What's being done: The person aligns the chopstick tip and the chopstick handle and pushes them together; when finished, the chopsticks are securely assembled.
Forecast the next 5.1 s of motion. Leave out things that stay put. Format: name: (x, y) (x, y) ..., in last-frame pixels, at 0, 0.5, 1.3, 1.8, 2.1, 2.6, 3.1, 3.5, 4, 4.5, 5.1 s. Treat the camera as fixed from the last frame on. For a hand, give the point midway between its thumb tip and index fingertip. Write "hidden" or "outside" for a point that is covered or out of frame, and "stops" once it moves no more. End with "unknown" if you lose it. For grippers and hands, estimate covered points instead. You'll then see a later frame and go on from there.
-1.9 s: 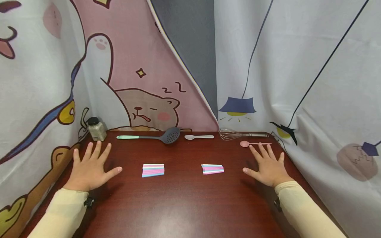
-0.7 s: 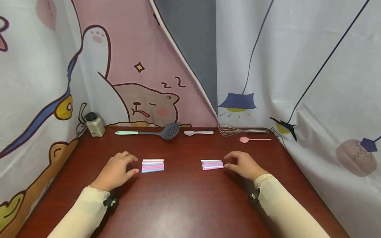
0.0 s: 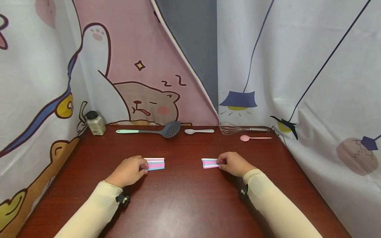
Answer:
blue chopstick handle: (155, 169) (155, 169) (155, 169) (154, 169) (154, 171) (159, 167) (169, 161) (174, 161) (176, 164) stops
blue chopstick tip: (211, 165) (211, 165) (211, 165) (211, 165) (211, 165) (211, 163) (199, 164) (198, 161) (198, 163) stops
left hand: (151, 171) (150, 173) (151, 170) (150, 171) (149, 173) (154, 169) (164, 164) (169, 164) stops
right hand: (223, 166) (223, 166) (224, 166) (224, 166) (224, 166) (223, 165) (211, 164) (208, 161) (207, 164) stops

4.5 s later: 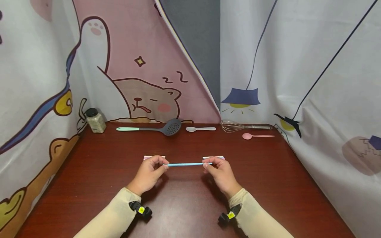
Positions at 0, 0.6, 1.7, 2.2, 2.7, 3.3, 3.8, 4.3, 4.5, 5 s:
blue chopstick handle: (177, 165) (176, 164) (174, 161) (146, 148) (137, 150) (131, 154) stops
blue chopstick tip: (199, 164) (198, 162) (194, 160) (164, 143) (154, 144) (148, 145) stops
left hand: (172, 166) (172, 165) (166, 161) (140, 151) (131, 153) (126, 157) (152, 162) stops
right hand: (207, 164) (207, 163) (206, 161) (215, 155) (221, 153) (224, 153) (222, 161) stops

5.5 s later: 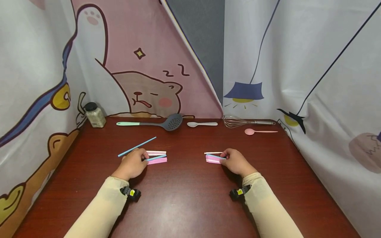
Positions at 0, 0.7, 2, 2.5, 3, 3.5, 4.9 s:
blue chopstick handle: (156, 157) (162, 157) (177, 161) (177, 161) (177, 160) (176, 159) (169, 153)
blue chopstick tip: (215, 156) (215, 155) (201, 160) (201, 160) (201, 160) (201, 158) (194, 154)
left hand: (151, 160) (156, 158) (171, 161) (170, 161) (170, 161) (171, 159) (160, 153)
right hand: (226, 160) (225, 159) (209, 161) (209, 162) (208, 161) (209, 159) (212, 157)

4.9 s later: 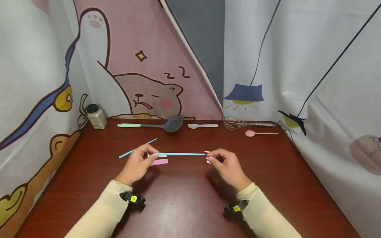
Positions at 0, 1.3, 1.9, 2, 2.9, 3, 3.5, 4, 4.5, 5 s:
blue chopstick handle: (170, 154) (131, 148) (130, 150) stops
blue chopstick tip: (195, 155) (148, 141) stops
white chopstick tip: (208, 151) (208, 151) (208, 151) (208, 151) (214, 156) stops
left hand: (161, 154) (124, 151) (133, 150) (141, 151) (153, 158) stops
right hand: (212, 158) (221, 153) (225, 158) (225, 159) (226, 161) stops

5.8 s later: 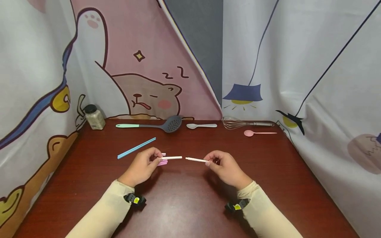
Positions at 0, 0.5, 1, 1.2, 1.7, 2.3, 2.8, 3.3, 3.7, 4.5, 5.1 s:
white chopstick handle: (171, 158) (174, 161) (175, 161) (176, 161) (177, 161) (176, 159) (177, 160) (166, 152) (136, 141) (130, 148) (129, 149)
white chopstick tip: (197, 160) (197, 161) (199, 161) (199, 161) (200, 161) (200, 159) (200, 160) (190, 151) (157, 135) (147, 141) (147, 141)
left hand: (166, 159) (169, 161) (170, 162) (171, 162) (171, 162) (171, 160) (171, 161) (158, 152) (130, 143) (123, 151) (146, 153)
right hand: (210, 163) (209, 164) (210, 162) (210, 162) (210, 162) (211, 160) (210, 161) (212, 157) (217, 154) (217, 154) (220, 157)

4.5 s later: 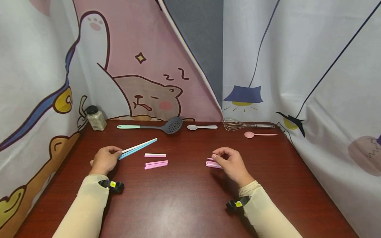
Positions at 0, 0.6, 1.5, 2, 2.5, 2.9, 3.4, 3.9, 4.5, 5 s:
white chopstick handle: (155, 155) (155, 155) (157, 157) (159, 160) (159, 163) (160, 161) (169, 157) (178, 162) stops
white chopstick tip: (214, 166) (214, 166) (214, 166) (212, 166) (213, 166) (214, 165) (209, 160) (201, 163) stops
left hand: (124, 152) (146, 153) (156, 158) (156, 162) (155, 164) (157, 161) (166, 159) (174, 163) stops
right hand: (217, 155) (221, 158) (223, 168) (224, 167) (224, 167) (225, 168) (219, 164) (209, 166) stops

